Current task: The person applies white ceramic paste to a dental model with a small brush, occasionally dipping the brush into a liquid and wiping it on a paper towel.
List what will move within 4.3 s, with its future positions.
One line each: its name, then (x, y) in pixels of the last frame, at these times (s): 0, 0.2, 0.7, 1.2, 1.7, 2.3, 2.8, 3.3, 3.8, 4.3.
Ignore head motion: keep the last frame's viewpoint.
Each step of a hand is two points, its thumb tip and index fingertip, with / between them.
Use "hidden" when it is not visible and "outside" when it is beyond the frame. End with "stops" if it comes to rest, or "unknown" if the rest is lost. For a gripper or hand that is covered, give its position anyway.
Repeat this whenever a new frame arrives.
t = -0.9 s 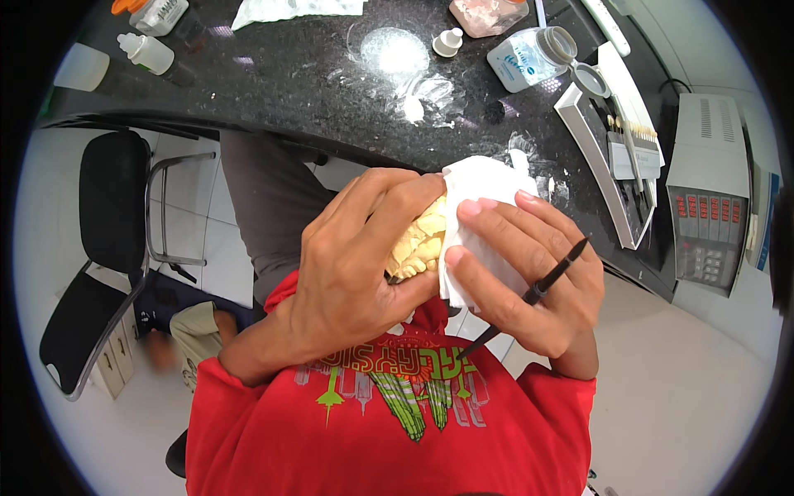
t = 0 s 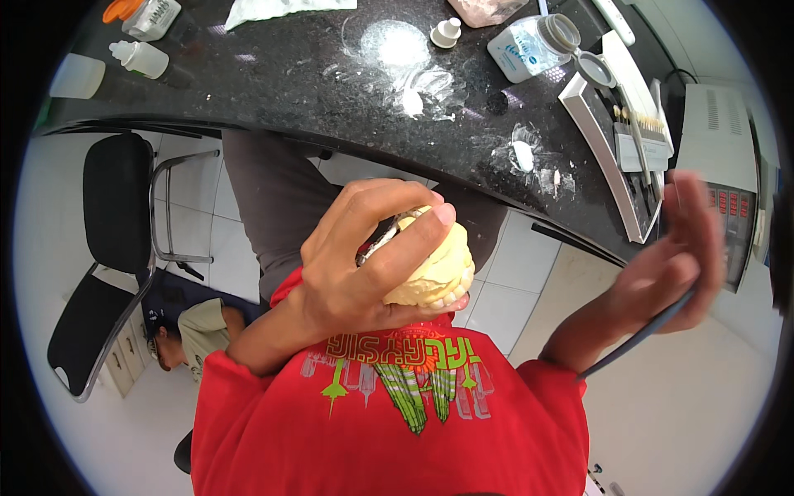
yellow dental model: (424, 260) (421, 267) (426, 260) (403, 230) (401, 231) (404, 227) (411, 232) (421, 227) stops
small dark-handled brush: (648, 330) (549, 298) (558, 286) (619, 256) (607, 243) (609, 242) (608, 255) (522, 298) stops
left hand: (467, 289)/(449, 205) (457, 291)/(454, 223) (457, 286)/(451, 218) (436, 249)/(414, 173) (434, 260)/(397, 171) (439, 263)/(393, 169) (438, 255)/(417, 172) (436, 243)/(427, 167) stops
right hand: (685, 275)/(707, 199) (490, 300)/(510, 215) (526, 306)/(505, 225) (588, 213)/(602, 218) (574, 216)/(593, 215) (576, 212)/(591, 216) (583, 255)/(601, 236) (469, 297)/(506, 275) (468, 292)/(497, 267) (475, 282)/(498, 265)

